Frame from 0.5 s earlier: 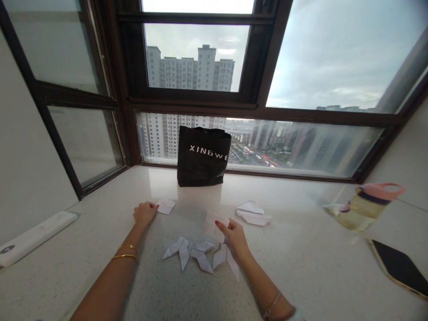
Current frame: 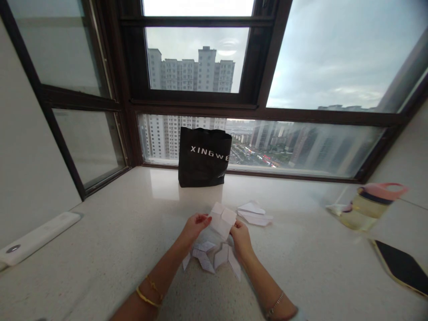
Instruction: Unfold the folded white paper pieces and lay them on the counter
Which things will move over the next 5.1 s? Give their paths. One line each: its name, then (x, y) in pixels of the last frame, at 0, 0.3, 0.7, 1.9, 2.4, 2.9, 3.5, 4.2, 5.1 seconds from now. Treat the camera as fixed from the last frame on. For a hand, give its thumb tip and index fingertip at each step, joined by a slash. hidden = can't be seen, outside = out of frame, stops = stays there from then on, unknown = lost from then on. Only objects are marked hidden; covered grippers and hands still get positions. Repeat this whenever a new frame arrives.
square folded white paper: (222, 219) (222, 222) (217, 218) (213, 228) (248, 236) (260, 234) stops
V-shaped folded white paper: (227, 256) (227, 256) (227, 256) (227, 256) (227, 256) (227, 256) (228, 260) (222, 223) (215, 232)
V-shaped folded white paper: (203, 254) (203, 254) (203, 254) (203, 254) (203, 254) (203, 254) (203, 254) (204, 227) (209, 242)
left hand: (212, 219)/(209, 222) (212, 220)/(206, 225) (208, 219)/(203, 223) (209, 224)/(209, 225) (207, 228)/(212, 218) (196, 224)/(204, 215) (190, 216)/(196, 212) (207, 234)/(204, 229) (215, 241)/(221, 233)
right hand: (223, 222)/(221, 219) (221, 223)/(219, 219) (229, 215)/(219, 221) (215, 228)/(216, 231) (253, 234)/(259, 241) (266, 236)/(271, 236) (227, 258)/(230, 249) (227, 220)/(224, 209) (213, 232)/(212, 224)

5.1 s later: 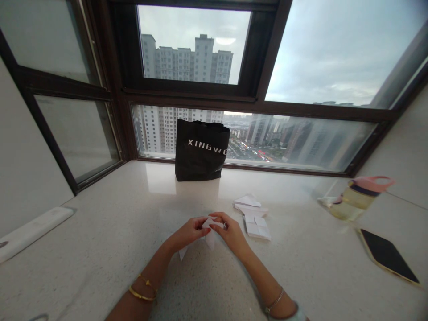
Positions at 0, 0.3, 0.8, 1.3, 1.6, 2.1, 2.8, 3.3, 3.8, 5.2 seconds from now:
V-shaped folded white paper: (182, 252) (182, 252) (182, 252) (182, 252) (182, 252) (179, 243) (203, 224) (202, 225) (202, 221) hidden
left hand: (213, 233)/(218, 226) (214, 231)/(219, 223) (210, 228)/(208, 212) (213, 220)/(215, 233) (212, 221)/(207, 238) (184, 238)/(178, 233) (201, 214)/(202, 211) (205, 219)/(207, 217) (200, 213)/(206, 216) (211, 226)/(212, 218)
right hand: (211, 225)/(210, 217) (211, 226)/(209, 217) (210, 223)/(210, 225) (213, 221)/(213, 223) (212, 222)/(212, 222) (213, 222)/(214, 224) (208, 227)/(211, 229) (215, 220)/(215, 221) (222, 214)/(221, 214) (212, 223)/(214, 220)

